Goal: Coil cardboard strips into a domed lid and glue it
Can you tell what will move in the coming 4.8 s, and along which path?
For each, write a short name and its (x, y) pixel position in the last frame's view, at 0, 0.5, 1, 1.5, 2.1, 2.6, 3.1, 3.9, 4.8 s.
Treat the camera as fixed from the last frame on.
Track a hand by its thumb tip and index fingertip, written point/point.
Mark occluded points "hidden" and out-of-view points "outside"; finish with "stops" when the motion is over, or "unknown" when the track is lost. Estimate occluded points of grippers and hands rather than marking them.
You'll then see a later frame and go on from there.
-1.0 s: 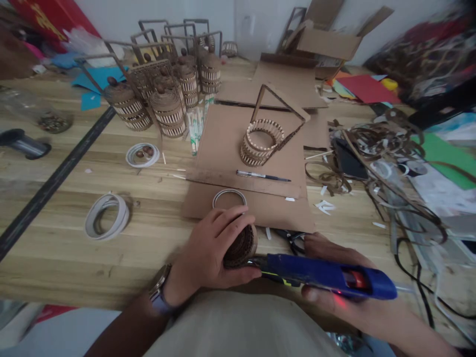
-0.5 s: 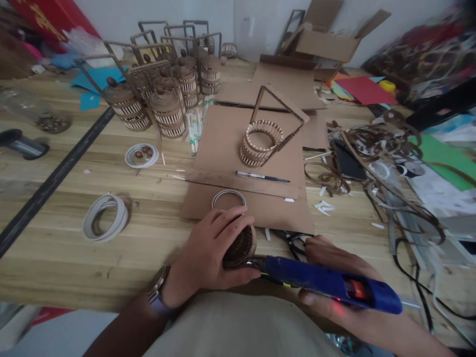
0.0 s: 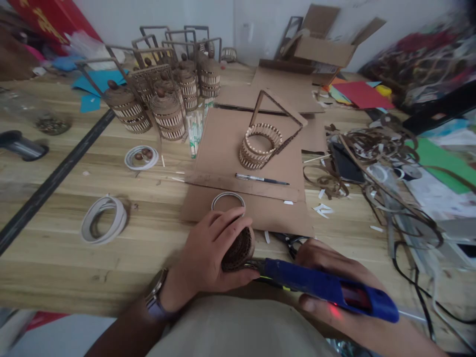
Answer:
blue hot glue gun: (327, 288) (331, 295) (332, 300) (332, 301) (331, 302) (331, 301) (330, 301) (332, 304) (334, 305)
right hand: (294, 296)/(305, 292) (296, 299)/(315, 299) (293, 301)/(317, 300) (292, 295)/(317, 297) (295, 305)/(303, 301) (294, 304)/(314, 300) (293, 302)/(305, 294) (297, 304)/(318, 303) (293, 301)/(314, 303)

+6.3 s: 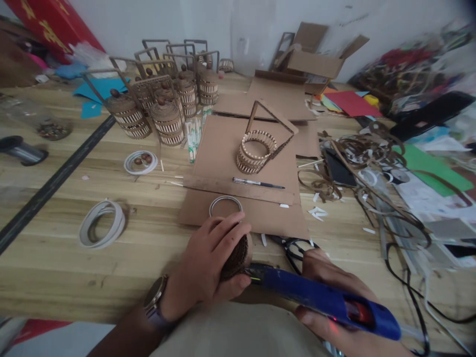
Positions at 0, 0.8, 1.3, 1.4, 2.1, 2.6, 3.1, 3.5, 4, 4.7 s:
blue hot glue gun: (327, 300) (332, 309) (330, 315) (329, 315) (326, 312) (326, 312) (328, 318) (326, 318) (308, 289) (306, 258)
round brown coiled lid: (237, 256) (234, 257) (232, 264) (231, 264) (230, 264) (230, 268) (228, 271) (227, 271) (225, 262) (215, 228)
left hand: (252, 282)/(252, 227) (247, 294)/(250, 226) (244, 314)/(247, 230) (244, 313)/(247, 230) (241, 312)/(245, 230) (241, 318)/(245, 235) (237, 328)/(243, 236) (238, 327)/(243, 236) (239, 303)/(241, 230) (209, 212)/(225, 206)
right hand: (296, 310)/(312, 306) (298, 325)/(308, 312) (300, 334)/(305, 314) (302, 342)/(306, 315) (302, 340)/(304, 315) (300, 340)/(298, 316) (299, 349)/(298, 317) (296, 345)/(296, 316) (297, 323)/(291, 308) (295, 269)/(284, 279)

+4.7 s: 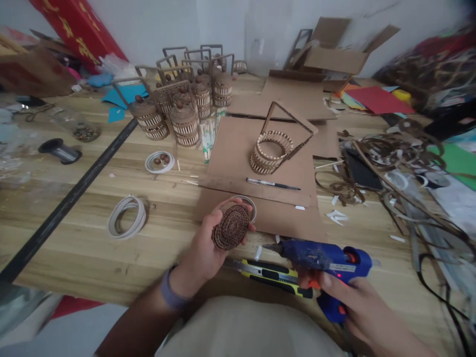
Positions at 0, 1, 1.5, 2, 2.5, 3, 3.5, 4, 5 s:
blue hot glue gun: (326, 263) (328, 249) (345, 236) (358, 228) (361, 228) (342, 221) (328, 227) (334, 206) (322, 222)
round brown coiled lid: (231, 227) (235, 226) (222, 221) (229, 245) (244, 229) (256, 215) (256, 235) (264, 232) (257, 236)
left hand: (226, 211)/(241, 206) (232, 208)/(240, 203) (233, 228)/(231, 208) (234, 258)/(234, 242) (256, 239)/(250, 208) (259, 231)/(257, 203) (262, 255)/(262, 222) (262, 251)/(266, 223) (165, 158)/(160, 154)
right hand: (314, 273)/(301, 283) (323, 249)/(313, 260) (336, 230)/(326, 241) (349, 222)/(342, 232) (349, 222)/(343, 233) (335, 217)/(328, 229) (323, 224)/(317, 232) (321, 202)/(321, 209) (312, 218)/(306, 223)

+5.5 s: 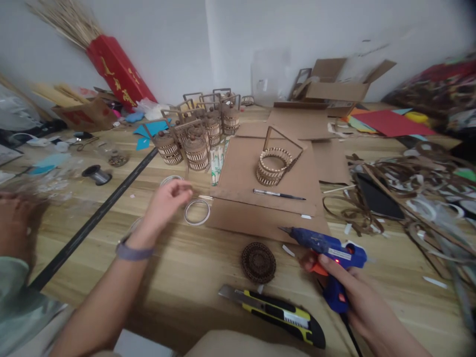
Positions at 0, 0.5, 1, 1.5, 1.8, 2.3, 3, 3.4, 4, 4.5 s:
blue hot glue gun: (331, 254) (312, 259) (308, 264) (310, 260) (305, 261) (302, 266) (302, 268) stops
left hand: (192, 192)/(192, 188) (251, 240)/(251, 228) (247, 235)/(247, 230) (245, 236)/(243, 229) (246, 239)/(244, 230) (248, 240)/(244, 231) stops
right hand: (313, 255)/(308, 261) (291, 260)/(290, 267) (285, 265)/(290, 271) (287, 260)/(291, 270) (286, 262)/(285, 270) (283, 269)/(287, 275) (282, 269)/(290, 275) (283, 268)/(294, 285) (283, 269)/(288, 278) (284, 270)/(292, 283)

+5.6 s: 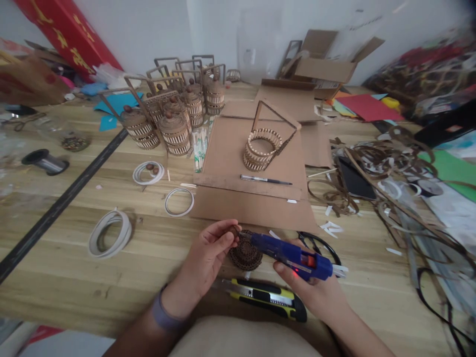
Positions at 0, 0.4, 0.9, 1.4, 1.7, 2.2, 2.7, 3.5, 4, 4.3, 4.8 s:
right hand: (273, 258)/(280, 269) (272, 261)/(277, 269) (273, 259)/(286, 272) (274, 259)/(287, 273) (276, 259)/(288, 275) (275, 260)/(286, 275) (274, 260)/(289, 275) (274, 261)/(284, 273) (273, 261)/(291, 276) stops

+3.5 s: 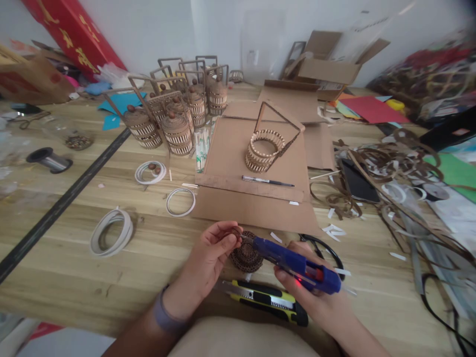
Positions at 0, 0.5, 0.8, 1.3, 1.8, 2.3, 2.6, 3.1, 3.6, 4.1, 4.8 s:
right hand: (276, 263)/(286, 276) (275, 263)/(293, 279) stops

